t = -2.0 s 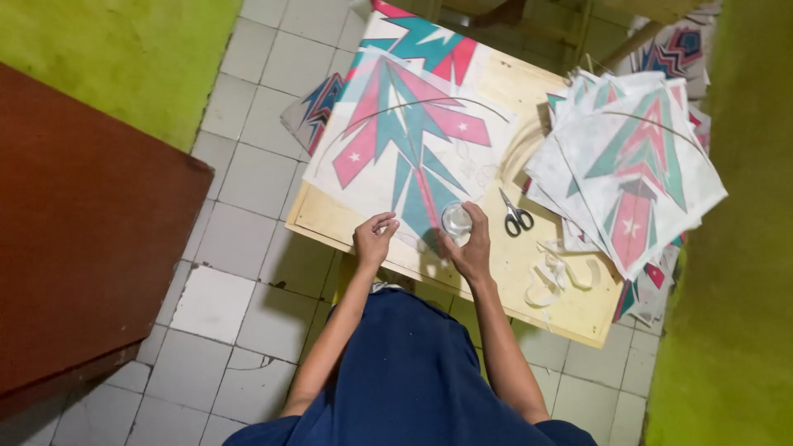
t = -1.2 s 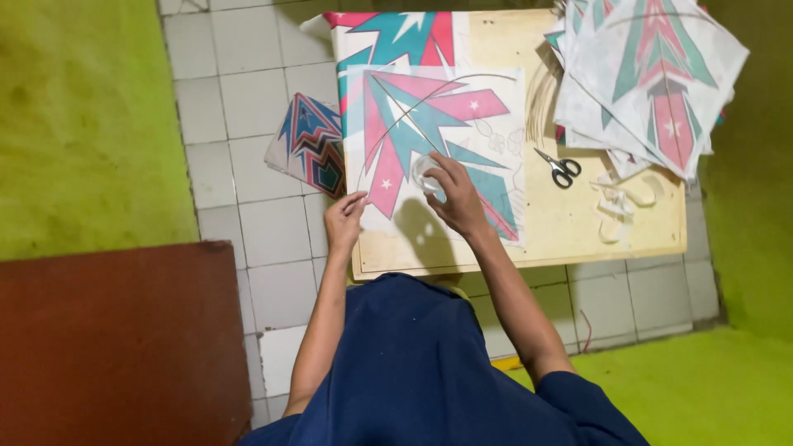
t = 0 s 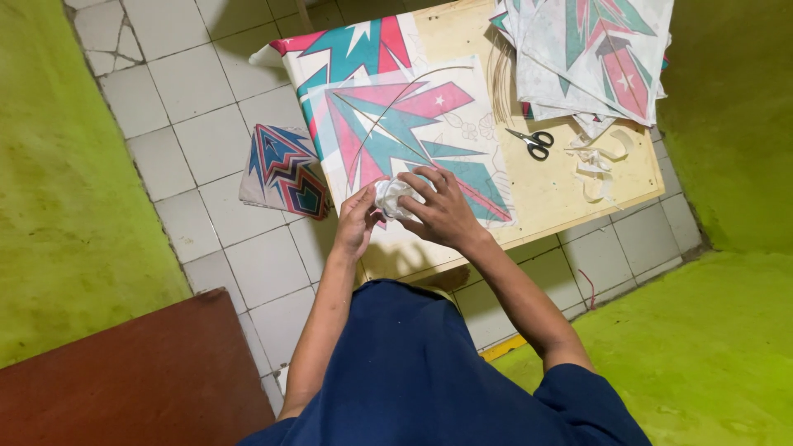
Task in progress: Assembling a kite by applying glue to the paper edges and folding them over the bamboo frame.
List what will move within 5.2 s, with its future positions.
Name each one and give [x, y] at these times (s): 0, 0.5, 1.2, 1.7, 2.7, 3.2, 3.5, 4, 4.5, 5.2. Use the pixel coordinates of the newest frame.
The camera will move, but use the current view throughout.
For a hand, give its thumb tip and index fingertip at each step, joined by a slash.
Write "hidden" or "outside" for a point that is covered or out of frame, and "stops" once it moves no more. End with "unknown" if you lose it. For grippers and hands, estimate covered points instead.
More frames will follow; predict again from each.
small clear glue jar: [396, 198] [428, 210] [543, 177] [544, 178] [538, 178] stops
left hand: [374, 184]/[388, 177] [411, 195]/[422, 209] [410, 248]/[421, 253] [385, 277]/[378, 274] [344, 227]/[327, 222] [351, 225]/[336, 217] stops
right hand: [400, 212]/[401, 201] [433, 226]/[445, 199] [535, 193]/[561, 162] [542, 196]/[561, 157] [402, 246]/[423, 219] [358, 261]/[366, 232] [354, 259]/[359, 237] [353, 260]/[354, 239] [353, 257]/[355, 236] [358, 259]/[360, 237]

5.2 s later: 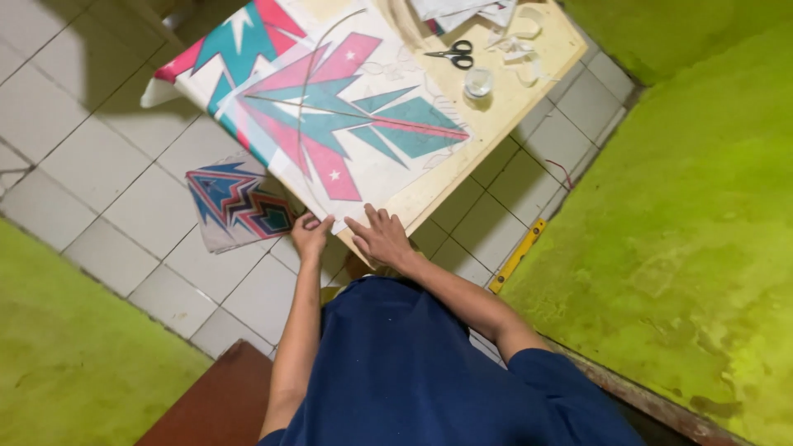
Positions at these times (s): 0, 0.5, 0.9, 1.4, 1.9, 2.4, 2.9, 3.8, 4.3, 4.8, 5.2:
small clear glue jar: [477, 85] [477, 85] [477, 85] [507, 66] [535, 69] [540, 67] [529, 68] [495, 79] [493, 99] [486, 103] [486, 103]
left hand: [333, 217]/[313, 214] [328, 222]/[307, 220] [323, 191]/[301, 195] [475, 54]/[465, 57] [515, 47]/[518, 44] [515, 54]/[518, 46] [503, 59]/[503, 49] [402, 119]/[403, 116] [304, 206]/[301, 208] [320, 214]/[303, 221] [338, 212]/[310, 211]
right hand: [353, 237]/[345, 216] [455, 142]/[471, 117] [478, 97]/[501, 47] [506, 80]/[537, 25] [553, 71]/[579, 43] [568, 66]/[579, 47] [544, 78]/[556, 61] [491, 101]/[513, 72] [481, 116]/[506, 81] [474, 123]/[508, 82] [373, 226]/[372, 198]

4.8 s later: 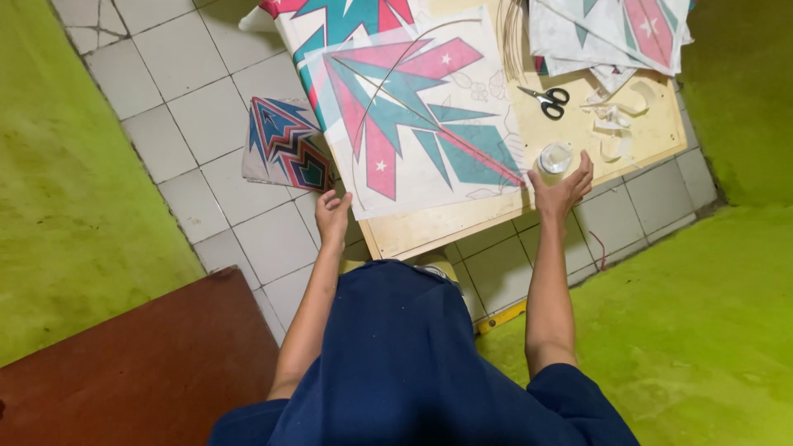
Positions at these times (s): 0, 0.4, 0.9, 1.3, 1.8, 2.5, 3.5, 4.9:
left hand: [349, 193]/[331, 192] [366, 199]/[342, 185] [364, 205]/[343, 185] stops
right hand: [531, 173]/[584, 150] [392, 227]/[401, 201] [373, 234]/[374, 210] [371, 231]/[377, 209] [373, 232]/[383, 209] [363, 234]/[373, 208] [371, 237]/[381, 209] [385, 231]/[401, 203]

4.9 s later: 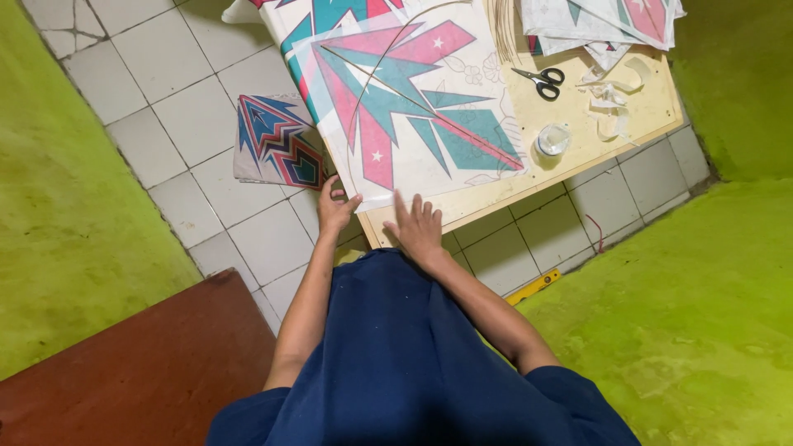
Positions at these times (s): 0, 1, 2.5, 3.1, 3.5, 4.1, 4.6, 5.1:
small clear glue jar: [550, 142] [550, 142] [540, 167] [536, 161] [536, 140] [557, 132] stops
left hand: [360, 198]/[337, 177] [362, 198]/[357, 201] [556, 166]/[572, 140] [550, 163]/[560, 135] [523, 167]/[524, 134] [378, 204]/[364, 197] [360, 195]/[327, 178] [367, 192]/[330, 166]
right hand: [383, 222]/[397, 193] [542, 161]/[581, 113] [563, 184]/[582, 163] [551, 178]/[571, 159] [547, 157]/[579, 142] [538, 150]/[589, 122] [424, 202]/[452, 187] [379, 215]/[393, 199]

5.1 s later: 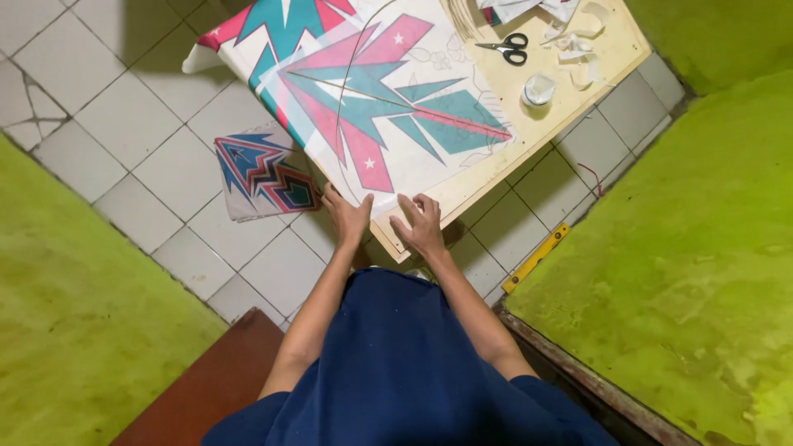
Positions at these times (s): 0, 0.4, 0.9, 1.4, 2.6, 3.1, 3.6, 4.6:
small clear glue jar: [537, 92] [537, 92] [537, 92] [537, 92] [537, 92] [539, 90] [580, 90] [569, 79]
left hand: [373, 199]/[330, 183] [375, 200]/[330, 182] [372, 200]/[328, 183] [372, 198]/[329, 181] [374, 201]/[332, 183] [418, 155]/[384, 138] [563, 71]/[566, 58] [548, 74]/[549, 51]
right hand: [390, 218]/[399, 199] [388, 218]/[395, 199] [393, 212]/[401, 193] [399, 210]/[408, 190] [496, 164]/[514, 146] [537, 103]/[562, 49] [601, 93]/[650, 33] [596, 83]/[617, 58]

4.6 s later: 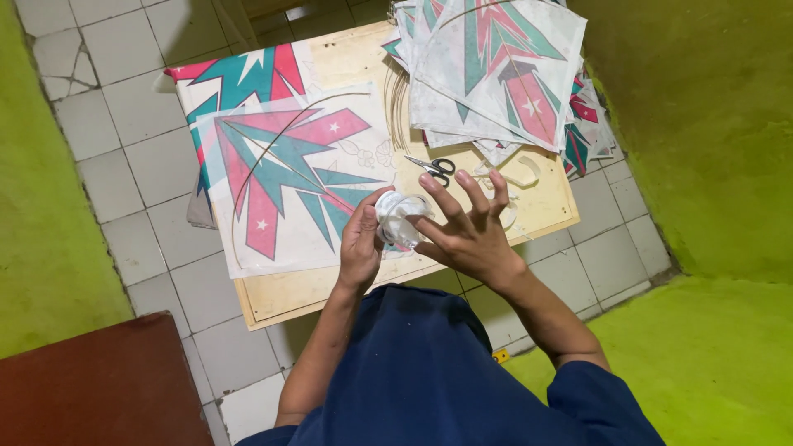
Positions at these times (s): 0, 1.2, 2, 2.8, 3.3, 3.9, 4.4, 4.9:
small clear glue jar: [401, 218] [422, 226] [448, 217] [442, 216] stops
left hand: [367, 207]/[386, 186] [399, 221]/[409, 216] [280, 259]/[286, 256] [255, 278]/[252, 240] [252, 279]/[272, 250] [251, 282]/[272, 250] [252, 283]/[274, 251] [256, 278]/[273, 253]
right hand: [413, 232]/[418, 218] [413, 246]/[427, 200] [436, 231]/[471, 197] [274, 281]/[291, 259] [268, 277]/[285, 260] [281, 273]/[308, 258] [265, 284]/[274, 258] [417, 246]/[453, 221]

